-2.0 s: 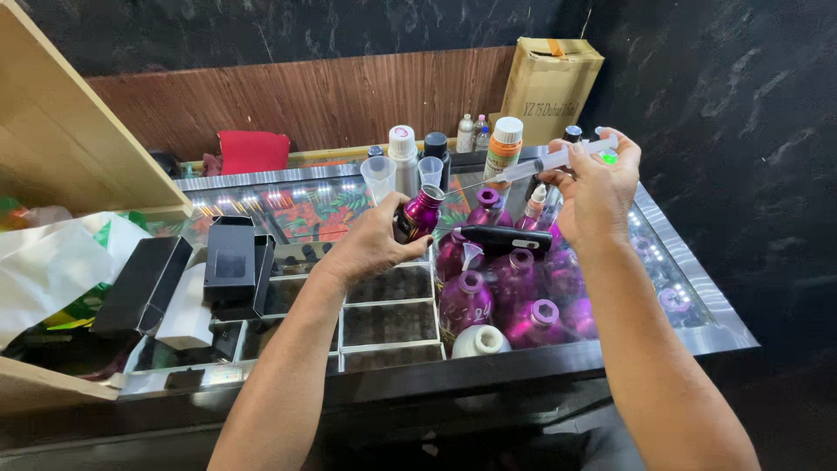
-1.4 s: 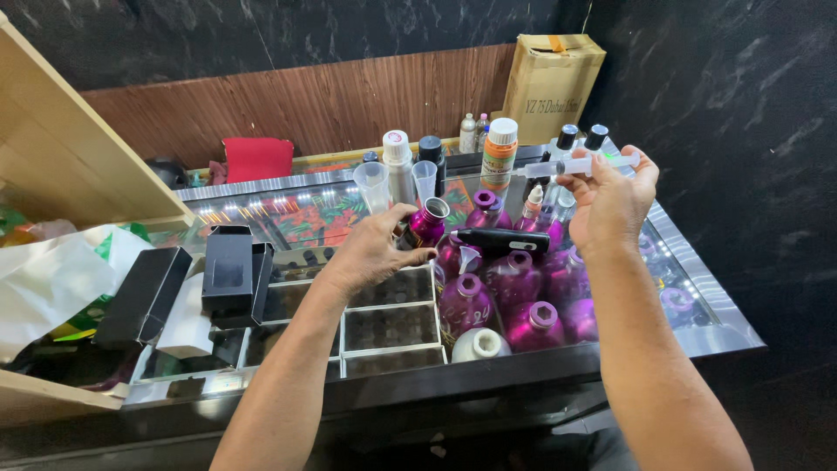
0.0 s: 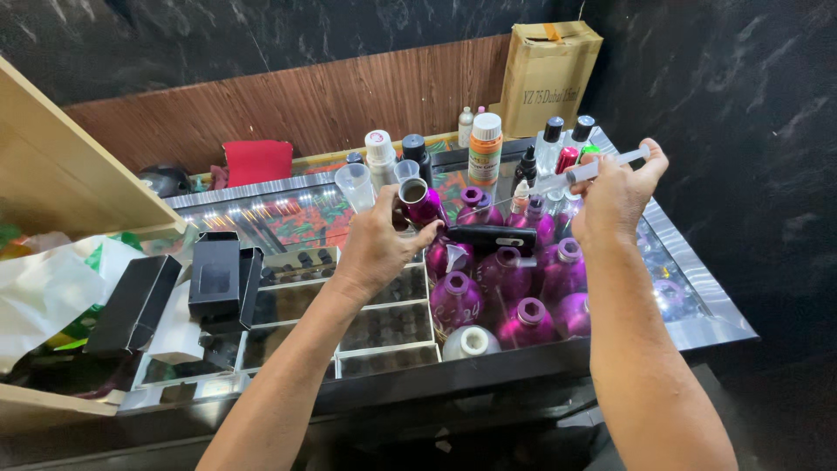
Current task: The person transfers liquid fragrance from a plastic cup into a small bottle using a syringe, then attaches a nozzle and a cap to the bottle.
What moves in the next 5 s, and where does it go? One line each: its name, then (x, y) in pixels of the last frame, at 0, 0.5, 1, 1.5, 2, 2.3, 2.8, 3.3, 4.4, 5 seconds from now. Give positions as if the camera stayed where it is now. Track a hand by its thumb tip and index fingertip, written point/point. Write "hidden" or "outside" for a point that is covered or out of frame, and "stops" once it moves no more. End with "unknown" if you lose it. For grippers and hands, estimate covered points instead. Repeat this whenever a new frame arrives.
small purple metal bottle with black label: (421, 208) (450, 193) (461, 183) stops
clear plastic syringe: (585, 171) (561, 209) (525, 230) (530, 220) (533, 220) stops
purple bottle cap: (471, 196) (471, 196) (471, 196) (471, 196) (471, 196) (471, 196) (471, 196) hidden (459, 159) (458, 160)
left hand: (440, 229)/(410, 198) (462, 208)/(433, 183) (468, 203)/(439, 188) (465, 198)/(438, 185) (465, 198)/(439, 185) (460, 195)/(434, 183) (494, 188)/(478, 188) (497, 183)/(498, 194) (444, 154)/(454, 153) (468, 162)/(458, 162)
right hand: (607, 156)/(643, 141) (590, 192)/(620, 175) (546, 213)/(575, 196) (554, 200)/(585, 187) (557, 201)/(587, 187) stops

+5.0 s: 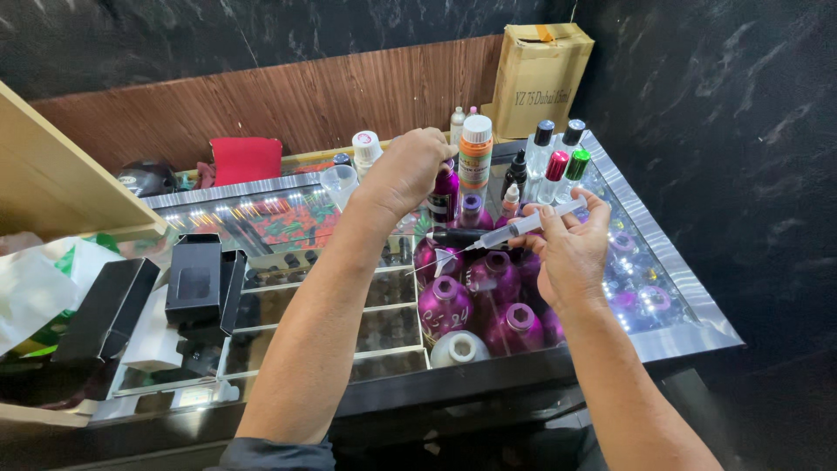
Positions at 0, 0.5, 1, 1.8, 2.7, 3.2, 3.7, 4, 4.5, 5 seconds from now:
clear plastic syringe: (524, 225) (526, 224) (526, 224) (527, 222) (532, 218) (537, 214) (555, 176) (544, 161) (509, 166) (501, 167)
purple bottle cap: (446, 162) hidden hidden hidden (442, 145) stops
small clear measuring cup: hidden hidden hidden hidden (398, 190) (405, 190) (399, 203) (398, 205) (402, 204) (408, 205)
left hand: (456, 164)/(446, 164) (450, 164)/(443, 161) (448, 160)/(439, 161) (443, 148)/(446, 145) (404, 214)/(378, 196) (418, 204)/(397, 199) (406, 220)/(392, 207) (401, 223)/(390, 209) (405, 224)/(395, 204) (409, 223)/(399, 202)
right hand: (549, 206)/(580, 191) (550, 206)/(581, 190) (550, 207)/(580, 191) (552, 205)/(583, 191) (559, 202)/(591, 189) (548, 204)/(594, 188) (573, 166)/(627, 153) (564, 150)/(617, 130) (524, 155)/(571, 128) (519, 156)/(565, 122)

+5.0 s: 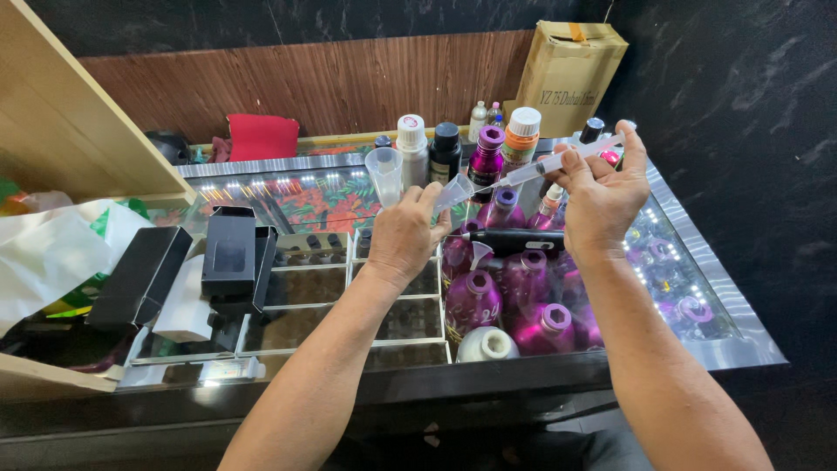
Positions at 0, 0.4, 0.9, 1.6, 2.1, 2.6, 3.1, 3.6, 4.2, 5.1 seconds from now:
clear plastic syringe: (555, 162) (552, 163) (554, 163) (558, 161) (601, 183) (554, 225) (534, 227) (541, 220) stops
purple bottle cap: (490, 135) (490, 135) (490, 135) (490, 135) (490, 135) (490, 135) (490, 135) (490, 135) (493, 139) (505, 149)
small clear measuring cup: (451, 195) (453, 195) (454, 197) (454, 196) (440, 188) (430, 186) stops
left hand: (447, 213)/(439, 191) (448, 213)/(441, 192) (451, 217)/(443, 193) (452, 218)/(442, 197) (445, 208)/(430, 191) (442, 209)/(420, 207) (439, 210)/(415, 215) (480, 219)/(463, 217) (494, 189)/(464, 172) (507, 195)/(479, 172)
right hand: (572, 153)/(626, 121) (570, 151)/(614, 120) (574, 150)/(601, 124) (582, 146)/(597, 128) (628, 165)/(642, 159) (568, 220)/(562, 211) (556, 222)/(549, 221) (536, 184)/(535, 172) (484, 145)/(476, 131) (501, 155)/(484, 142)

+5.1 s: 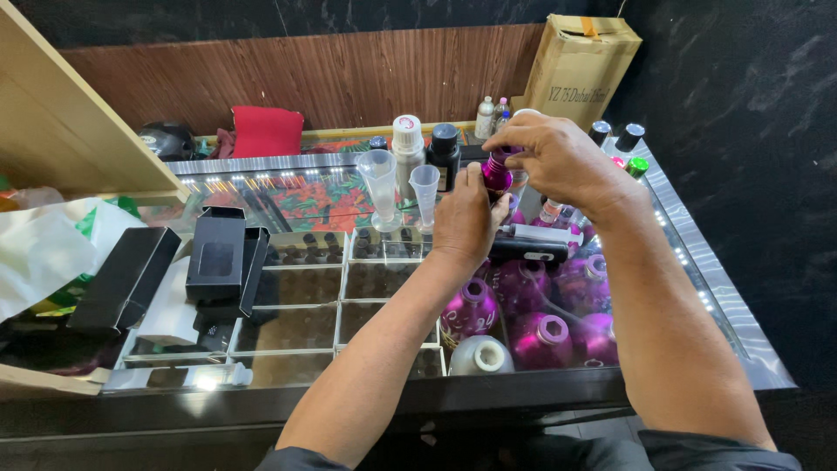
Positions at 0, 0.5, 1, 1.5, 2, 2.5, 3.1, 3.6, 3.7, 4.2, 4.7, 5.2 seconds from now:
small purple metal bottle with black label: (496, 177) (499, 183) (500, 182) (502, 186) (505, 184) (507, 184) (503, 187) (504, 189) (504, 186) (501, 185) (494, 181) (481, 167)
purple bottle cap: (506, 153) (507, 152) (509, 155) (512, 156) (513, 159) (517, 159) (511, 158) (515, 156) (514, 159) (510, 159) (501, 156) (489, 138)
left hand: (508, 199)/(480, 174) (511, 202)/(483, 170) (511, 201)/(483, 170) (511, 201)/(487, 174) (513, 205)/(488, 174) (518, 205)/(492, 175) (513, 207)/(489, 175) (515, 206)/(494, 175) (517, 206)/(492, 181) (512, 207)/(488, 176) (512, 205)/(483, 172) (512, 223)/(471, 183)
right hand: (501, 159)/(484, 145) (489, 164)/(498, 147) (499, 168)/(490, 150) (486, 170)/(511, 147) (512, 170)/(497, 150) (517, 167)/(498, 160) (499, 156)/(498, 136) (484, 161)/(522, 148) (509, 179)/(492, 133) (500, 172)/(488, 149) (495, 182)/(486, 144) (481, 160)/(478, 123)

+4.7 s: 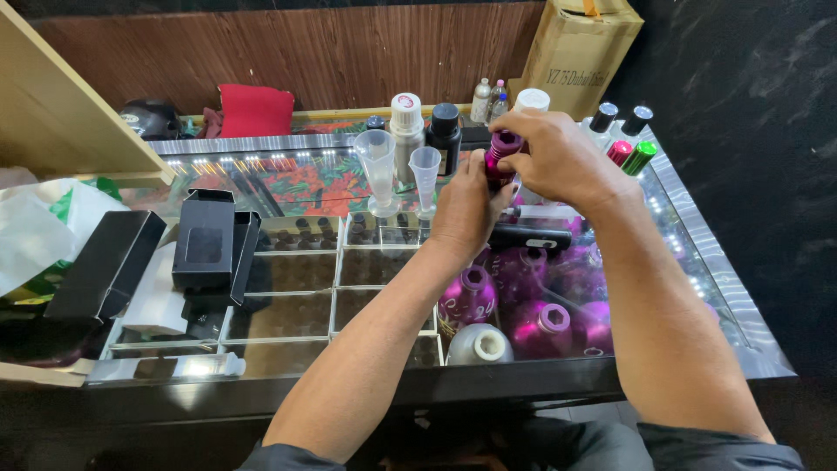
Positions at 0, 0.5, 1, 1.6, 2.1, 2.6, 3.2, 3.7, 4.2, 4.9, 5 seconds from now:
small purple metal bottle with black label: (498, 165) (485, 149) (481, 149) (480, 140) (482, 126) stops
purple bottle cap: (506, 139) (492, 120) (487, 116) (489, 104) stops
small clear measuring cup: (425, 174) (425, 174) (425, 174) (425, 174) (426, 174) (433, 170) (444, 155) (448, 142) (444, 137) (437, 139) (437, 139)
large clear measuring cup: (377, 164) (377, 164) (377, 164) (377, 164) (377, 164) (377, 163) (395, 157) (396, 162) stops
left hand: (514, 190)/(485, 156) (514, 210)/(472, 167) (518, 217)/(506, 206) (490, 222)/(470, 229) (411, 232)/(395, 241) (397, 200)/(370, 169) (405, 188)/(394, 160) (401, 189)/(393, 157) stops
right hand: (499, 166)/(490, 126) (484, 143)/(481, 103) (485, 160)/(482, 103) (481, 142)/(484, 130) (420, 205)/(436, 159) (425, 196)/(435, 163) (436, 181)/(449, 147) (450, 162)/(451, 127) (454, 153)/(444, 121) (459, 148)/(442, 123) (460, 147)/(443, 125)

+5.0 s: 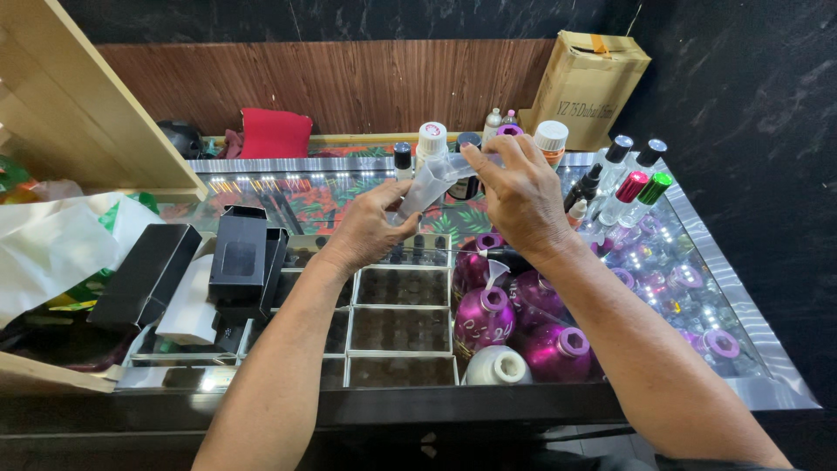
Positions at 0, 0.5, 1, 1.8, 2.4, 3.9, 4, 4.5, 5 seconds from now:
small clear measuring cup: (463, 165) (462, 166) (473, 176) (469, 183) stops
large clear measuring cup: (424, 188) (423, 190) (419, 185) (414, 189) (413, 187) (415, 200) (415, 201) (423, 205) (426, 208)
black handheld electric mixer: (515, 259) (515, 259) (515, 259) (515, 259) (537, 270) (546, 210) (535, 213) stops
left hand: (426, 216)/(422, 184) (423, 217)/(420, 184) (420, 212)/(418, 179) (417, 214)/(408, 182) (413, 216)/(410, 182) (403, 228)/(408, 194) (404, 228)/(409, 195) (408, 229)/(417, 197) (412, 233)/(419, 198)
right hand: (483, 173)/(469, 152) (489, 173)/(462, 152) (465, 193)/(475, 170) (489, 201)/(491, 175) (564, 273)/(553, 249) (553, 201)/(552, 169) (548, 207)/(543, 172) (551, 195)/(548, 170) (555, 194)/(552, 171)

